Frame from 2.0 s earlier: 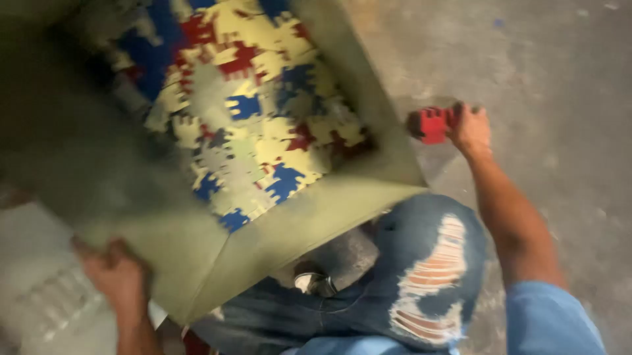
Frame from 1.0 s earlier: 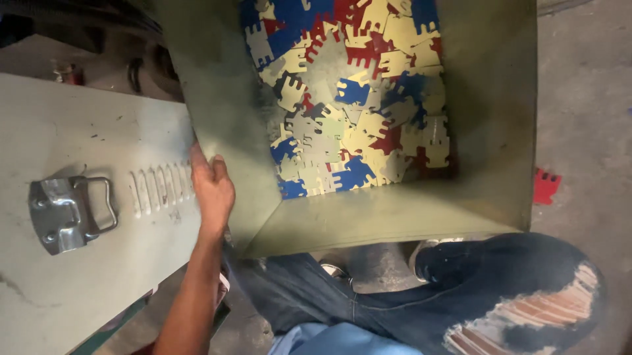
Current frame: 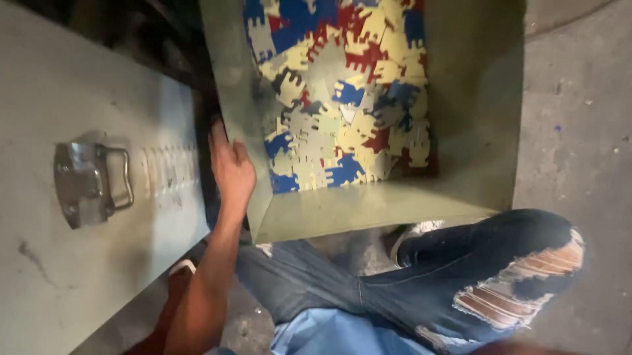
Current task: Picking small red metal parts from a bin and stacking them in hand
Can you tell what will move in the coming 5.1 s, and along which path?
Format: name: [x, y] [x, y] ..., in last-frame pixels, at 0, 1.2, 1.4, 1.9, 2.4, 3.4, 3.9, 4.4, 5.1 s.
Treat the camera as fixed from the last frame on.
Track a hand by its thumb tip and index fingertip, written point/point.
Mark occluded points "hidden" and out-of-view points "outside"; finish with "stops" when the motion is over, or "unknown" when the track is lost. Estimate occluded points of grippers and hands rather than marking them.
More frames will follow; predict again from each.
stack of red notched metal plates: hidden hidden hidden hidden [383, 108] [403, 172] [389, 179] [373, 160] [362, 161]
pale yellow notched metal plate: hidden hidden hidden hidden [355, 114] [383, 153] [362, 163] [315, 155] hidden
left hand: [238, 147]/[222, 123] [221, 135]/[214, 117] [221, 136]/[209, 115] [225, 139]/[213, 118] [263, 144]/[240, 125] [387, 184]/[377, 149] [359, 160]/[348, 147] [303, 149]/[302, 144] [349, 156]/[346, 149]

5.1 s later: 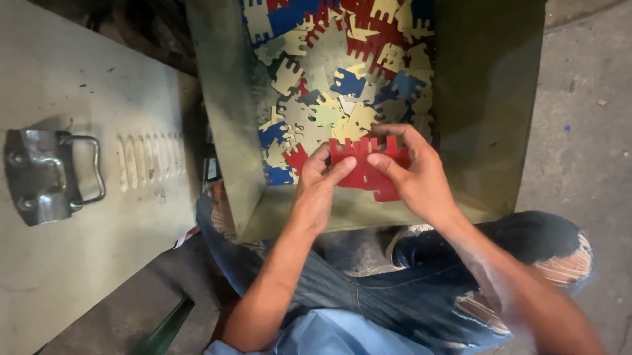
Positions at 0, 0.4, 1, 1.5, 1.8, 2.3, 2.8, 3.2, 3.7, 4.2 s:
stack of red notched metal plates: [369, 168] [362, 161] [377, 163] [419, 147] [440, 160] [460, 149] [489, 141] [459, 150] [491, 142] [530, 147]
red notched metal plate: [295, 158] [295, 158] [295, 158] [295, 158] [296, 163] [297, 166] [295, 113] [416, 131] hidden hidden
left hand: [355, 160]/[351, 151] [338, 147]/[337, 136] [368, 161]/[355, 143] [403, 163]/[381, 131] [310, 133]/[306, 114] [292, 146]/[296, 137] [298, 108]/[288, 106] [403, 104]/[411, 102] [364, 134]/[373, 117] [360, 126]/[352, 103]
right hand: [364, 160]/[369, 130] [391, 156]/[379, 121] [399, 146]/[404, 155] [444, 120]/[420, 103] [466, 123]/[436, 118] [497, 109]/[474, 117] [532, 99]/[499, 92] [495, 108]/[450, 106] [519, 111]/[514, 99] [560, 112]/[534, 93]

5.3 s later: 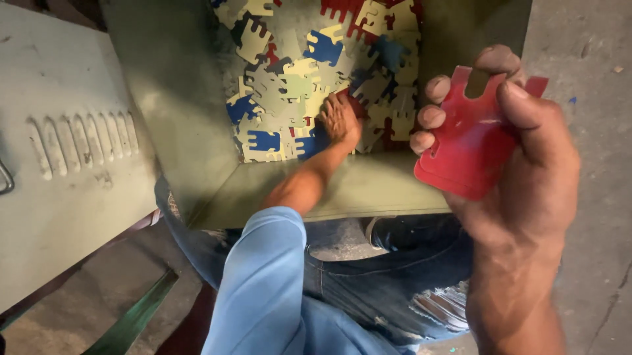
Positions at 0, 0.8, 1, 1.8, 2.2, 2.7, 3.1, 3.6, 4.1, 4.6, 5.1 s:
stack of red notched metal plates: [474, 135] [421, 131] [363, 138] [368, 132] [410, 129] [358, 139] [468, 109] [478, 134] [458, 133] [519, 127] [509, 122]
red notched metal plate: [351, 105] [287, 122] [226, 177] [213, 181] [287, 141] hidden hidden hidden hidden hidden hidden
red notched metal plate: hidden hidden hidden hidden [286, 126] [337, 146] hidden hidden hidden hidden hidden
red notched metal plate: hidden hidden hidden hidden hidden hidden [335, 116] [334, 120] [416, 78] hidden hidden
left hand: [358, 118]/[340, 99] [298, 113]/[289, 89] [301, 143]/[287, 116] [304, 143]/[299, 144] [280, 146]/[270, 140] [349, 156]/[340, 150] [327, 125]/[321, 116] [330, 125]/[317, 105] [394, 98]/[387, 67] [352, 107]/[357, 88] [345, 106]/[354, 89]
right hand: [509, 95]/[491, 65] [386, 125]/[398, 93] [328, 147]/[338, 110] [333, 124]/[334, 114] [386, 93]/[389, 90] [339, 117]/[355, 82] [505, 81]/[507, 32] [539, 88]/[506, 69] [483, 97]/[501, 48] [591, 90]/[565, 58] [563, 85]/[532, 48]

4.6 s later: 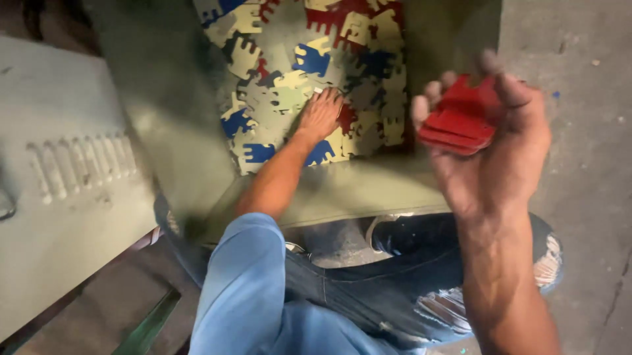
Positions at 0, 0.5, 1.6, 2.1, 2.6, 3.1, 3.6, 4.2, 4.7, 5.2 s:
stack of red notched metal plates: [462, 116] [451, 113] [452, 108] [451, 108] [444, 115] [374, 123] [352, 148] [330, 146] [318, 159] [344, 162]
pair of red notched metal plates: hidden hidden hidden hidden [326, 73] [321, 101] [314, 136] hidden hidden hidden
left hand: [335, 111]/[339, 93] [330, 111]/[337, 94] [334, 125]/[345, 110] [342, 137]/[340, 139] [309, 76]/[311, 62] [309, 126]/[308, 106] [297, 136]/[289, 104] [336, 183]/[302, 107] [339, 192]/[311, 113] [300, 117]/[303, 102]
right hand: [515, 78]/[494, 51] [489, 76]/[463, 44] [489, 70]/[460, 35] [488, 70]/[460, 36] [457, 85]/[455, 44] [348, 101]/[355, 92] [328, 107]/[318, 87] [325, 109]/[319, 116] [297, 136]/[316, 120] [331, 134]/[327, 123]

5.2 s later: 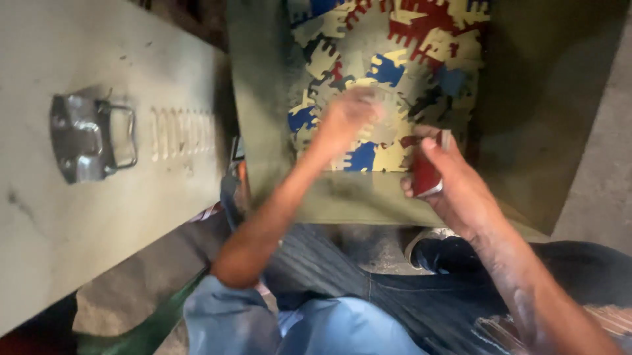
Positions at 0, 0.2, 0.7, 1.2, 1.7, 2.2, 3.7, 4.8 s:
stack of red notched metal plates: [429, 168] [426, 188] [551, 165] [570, 154] [573, 144] [530, 154] [602, 131] [552, 175]
red notched metal plate: hidden hidden hidden [397, 31] [396, 34] [384, 21] hidden hidden
left hand: [378, 119]/[383, 106] [377, 84]/[368, 78] [401, 57]/[388, 42] [414, 50]/[406, 38] [402, 45]/[403, 41] [365, 25]/[369, 14] [420, 103]/[415, 92] [497, 113]/[524, 85]
right hand: [426, 138]/[414, 129] [428, 158]/[411, 149] [602, 147]/[567, 129] [624, 136]/[586, 113] outside/[600, 98] [584, 124]/[527, 98] outside/[611, 75] [605, 140]/[528, 123]

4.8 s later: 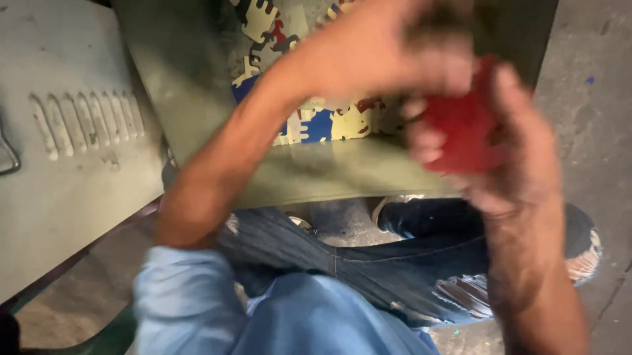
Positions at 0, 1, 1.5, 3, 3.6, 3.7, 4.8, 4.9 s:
stack of red notched metal plates: [464, 120] [505, 86] [380, 117] [394, 144] [415, 120] [417, 116] [392, 103] [394, 104]
red notched metal plate: hidden [375, 101] [331, 80] hidden hidden hidden hidden hidden
left hand: [421, 60]/[443, 23] [368, 109]/[366, 104] [315, 113]/[309, 98] [348, 30]/[344, 20] [367, 22]/[357, 20] [368, 18]/[368, 19] [249, 53]/[254, 45] [255, 47]/[260, 43]
right hand: [507, 71]/[437, 65] [535, 65]/[526, 27] [370, 90]/[379, 62] [393, 145]/[390, 102] [415, 124]/[413, 78] [416, 118]/[415, 73] [399, 81]/[394, 53] [399, 82]/[393, 53]

